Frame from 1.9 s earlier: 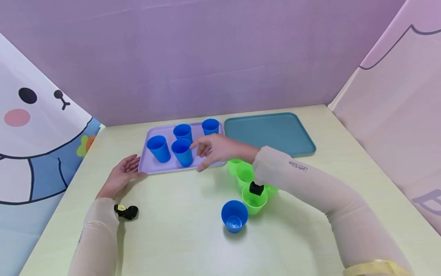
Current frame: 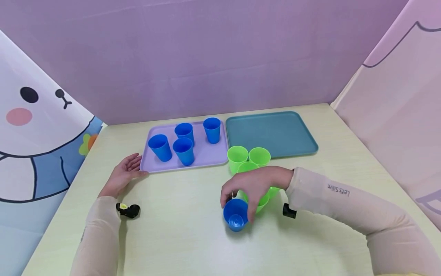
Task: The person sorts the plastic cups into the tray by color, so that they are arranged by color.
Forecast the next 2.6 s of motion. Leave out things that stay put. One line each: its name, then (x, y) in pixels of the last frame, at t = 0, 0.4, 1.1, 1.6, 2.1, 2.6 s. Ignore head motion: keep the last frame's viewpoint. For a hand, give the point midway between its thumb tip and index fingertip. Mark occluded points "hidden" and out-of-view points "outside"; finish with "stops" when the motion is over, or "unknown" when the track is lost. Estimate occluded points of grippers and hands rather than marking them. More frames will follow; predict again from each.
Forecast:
blue plastic cup: (236, 215) (236, 215) (218, 195) (209, 168) (204, 147) (205, 144)
right hand: (234, 216) (234, 216) (216, 195) (207, 166) (203, 144) (202, 139)

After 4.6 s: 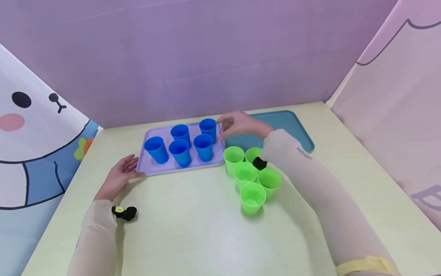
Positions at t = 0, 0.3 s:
right hand: (216, 131) (234, 125)

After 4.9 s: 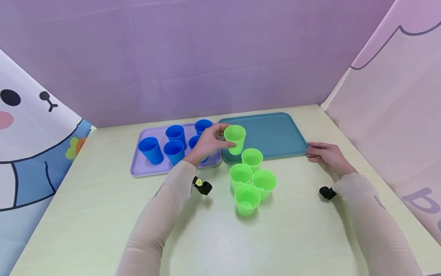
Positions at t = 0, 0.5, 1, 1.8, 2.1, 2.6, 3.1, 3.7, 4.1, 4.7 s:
green plastic cup: (235, 140) (237, 130) (236, 126) (235, 130) (235, 130) (232, 127) stops
left hand: (233, 135) (235, 126) (234, 123) (231, 126) (230, 126) (231, 122) (235, 121) (248, 140) (253, 152) (255, 156)

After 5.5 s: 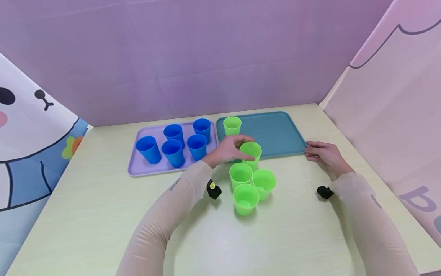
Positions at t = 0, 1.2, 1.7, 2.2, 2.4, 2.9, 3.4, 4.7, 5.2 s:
green plastic cup: (251, 155) (250, 132) (251, 132) (253, 134) (252, 134) stops
left hand: (254, 150) (253, 126) (252, 124) (253, 127) (253, 127) (252, 125) (250, 120) (239, 167) (237, 174)

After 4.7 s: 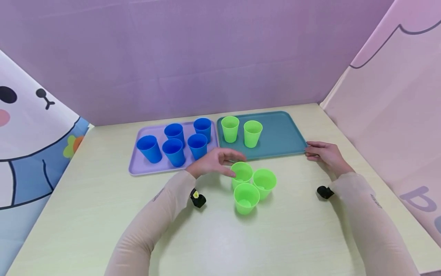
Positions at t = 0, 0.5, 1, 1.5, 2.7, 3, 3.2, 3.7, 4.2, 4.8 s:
green plastic cup: (242, 174) (241, 174) (242, 174) (243, 166) (259, 147) (259, 145) (259, 143) (260, 142) (262, 141) (266, 138)
left hand: (239, 167) (237, 173) (238, 174) (240, 164) (256, 144) (256, 142) (257, 140) (258, 139) stops

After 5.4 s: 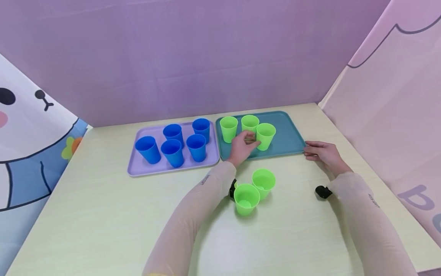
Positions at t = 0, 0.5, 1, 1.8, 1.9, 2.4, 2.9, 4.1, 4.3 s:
green plastic cup: (247, 199) (247, 199) (247, 199) (247, 199) (247, 199) (247, 199) (248, 199) (242, 167) (245, 161)
left hand: (257, 139) (254, 142) (248, 153) (239, 180) (239, 184) (242, 195) (243, 196) (237, 163) (240, 157)

